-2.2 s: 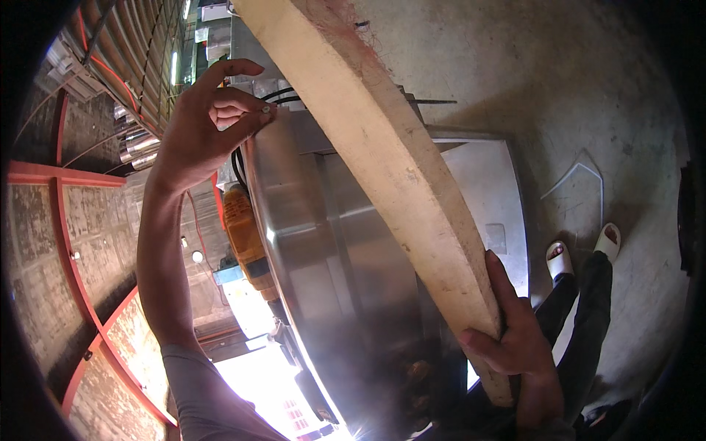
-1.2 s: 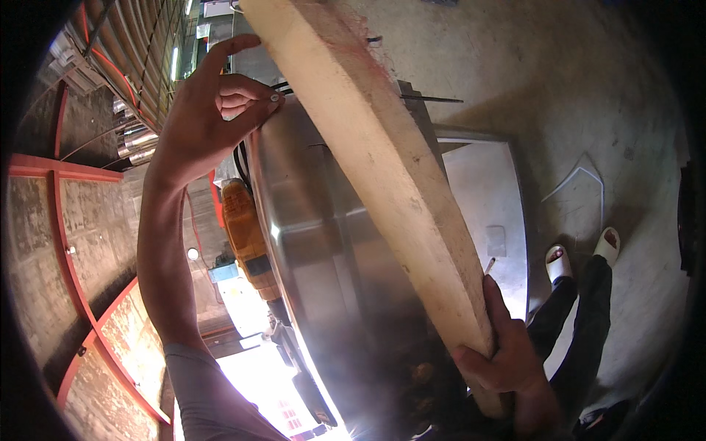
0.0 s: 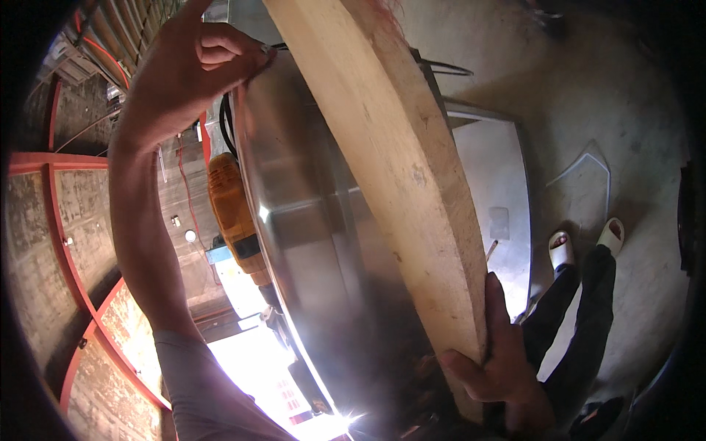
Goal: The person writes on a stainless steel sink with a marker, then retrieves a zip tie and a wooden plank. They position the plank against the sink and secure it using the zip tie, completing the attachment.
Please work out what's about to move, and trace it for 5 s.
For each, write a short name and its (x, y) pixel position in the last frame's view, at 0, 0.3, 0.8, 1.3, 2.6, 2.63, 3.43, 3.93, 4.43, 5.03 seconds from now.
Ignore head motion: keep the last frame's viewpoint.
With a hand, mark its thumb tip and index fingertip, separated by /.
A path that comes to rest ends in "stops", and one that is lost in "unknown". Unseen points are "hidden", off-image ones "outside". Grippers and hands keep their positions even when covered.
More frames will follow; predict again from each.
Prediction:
long wooden plank: (410, 176) (397, 181) (395, 180) (388, 181) (400, 181) (409, 181) (403, 184) (420, 187) (503, 194) (530, 199)
small metal rivet: (265, 49) (260, 47) (259, 45) hidden (265, 48) (265, 48) (266, 49) (265, 48) (233, 32) (241, 138)
left hand: (269, 54)/outside (252, 60)/outside (249, 60)/outside (266, 55)/outside (260, 54)/outside (259, 54)/outside (268, 54)/outside (266, 53)/outside (236, 47)/outside (238, 146)/(230, 121)
right hand: (442, 358)/(481, 274) (440, 360)/(476, 275) (440, 360)/(473, 280) (435, 361)/(472, 273) (435, 363)/(472, 274) (436, 363)/(474, 273) (433, 367)/(477, 273) (434, 365)/(477, 274) (495, 354)/(537, 264) (522, 335)/(551, 255)

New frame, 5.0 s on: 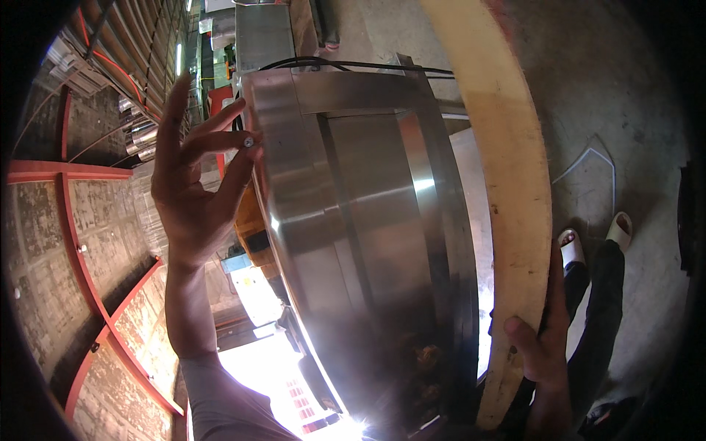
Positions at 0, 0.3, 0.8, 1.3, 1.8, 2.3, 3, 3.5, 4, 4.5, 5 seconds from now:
long wooden plank: (516, 187) (504, 195) (464, 211) (421, 215) (423, 223) (395, 230) (401, 232) (385, 230) (448, 229) (424, 226) (375, 230)
small metal rivet: (249, 142) (262, 137) (270, 124) (273, 126) (268, 122) (272, 121) (277, 123) (280, 124) (271, 116) stops
left hand: (247, 149)/(240, 129) (264, 145)/(259, 117) (268, 133)/(248, 63) (269, 136)/(260, 64) (268, 134)/(262, 67) (262, 135)/(235, 52) (266, 129)/(230, 38) (271, 133)/(224, 33) (265, 129)/(255, 73) (265, 131)/(255, 67) (255, 130)/(257, 109)
right hand: (513, 319)/(545, 243) (501, 327)/(539, 248) (477, 341)/(516, 258) (452, 364)/(487, 283) (448, 374)/(485, 292) (429, 387)/(465, 305) (419, 391)/(458, 308) (420, 391)/(460, 311) (445, 379)/(501, 294) (447, 379)/(479, 297) (425, 390)/(456, 304)

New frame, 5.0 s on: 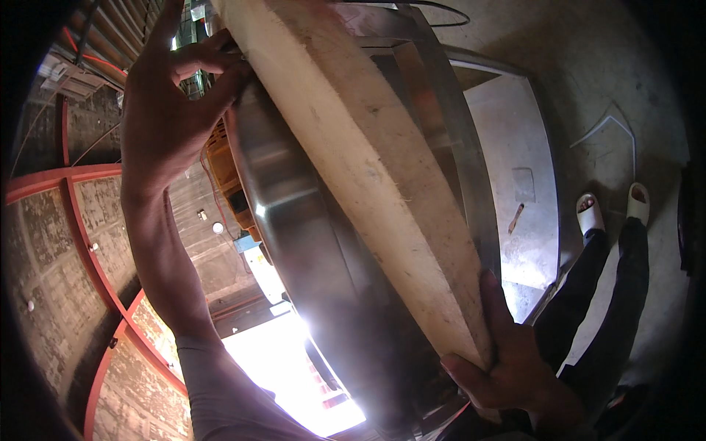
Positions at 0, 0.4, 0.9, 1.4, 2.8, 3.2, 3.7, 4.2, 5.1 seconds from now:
long wooden plank: (381, 176) (388, 174) (411, 172) (407, 176) (666, 226) hidden hidden hidden hidden
left hand: (233, 72)/(233, 49) (239, 69)/(236, 52) (236, 64)/(234, 56) (239, 65)/(239, 57) (264, 137)/(281, 87) (329, 267)/(317, 214) (564, 256)/(568, 206) outside unknown
right hand: (447, 372)/(482, 265) (445, 366)/(494, 266) (437, 371)/(489, 267) (443, 370)/(496, 261) (654, 215)/(667, 177) unknown

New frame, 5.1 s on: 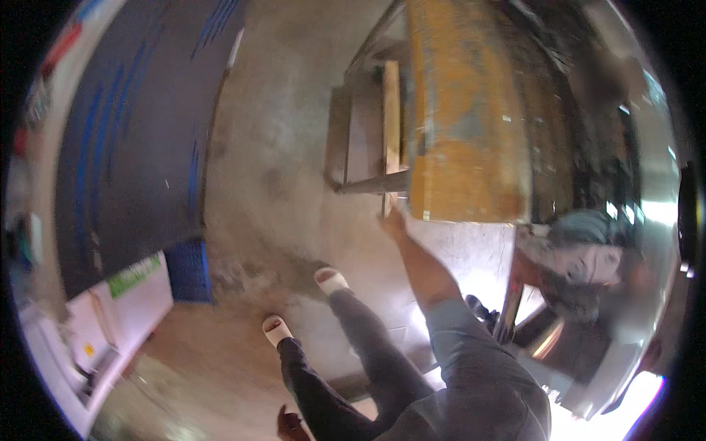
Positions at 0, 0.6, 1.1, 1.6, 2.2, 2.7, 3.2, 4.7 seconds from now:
long wooden plank: (392, 138) (396, 162) stops
left hand: (298, 417)/(289, 407) (215, 374)/(218, 364) outside outside/(450, 438) (559, 368)/(563, 360) (618, 317)/(628, 310) (631, 294)/(638, 285) (551, 390)/(548, 388)
right hand: (373, 218)/(389, 208) (337, 373)/(338, 369) outside outside (492, 407)/(487, 407) (530, 350)/(526, 351) (527, 334)/(524, 336) (501, 408)/(499, 407)

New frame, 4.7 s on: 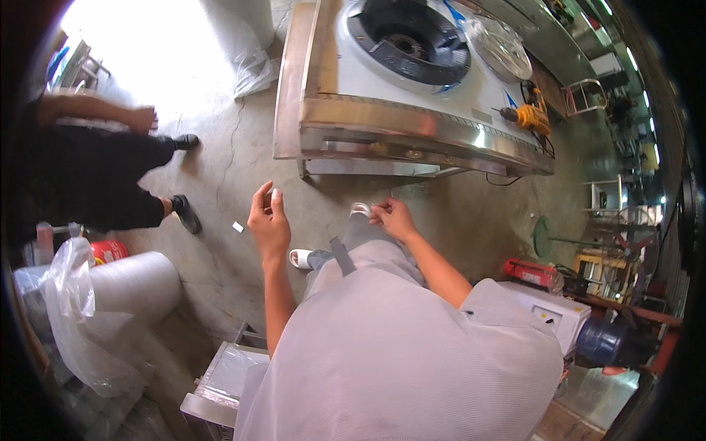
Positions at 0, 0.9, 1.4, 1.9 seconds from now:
small metal rivet: hidden (529, 189) (526, 170) (523, 165)
left hand: (275, 195)/(271, 189) (538, 176)/(540, 171) (523, 178)/(541, 155) (519, 174)/(540, 142)
right hand: (373, 208)/(374, 210) (531, 194)/(528, 189) (527, 176)/(523, 173) (522, 169)/(523, 169)

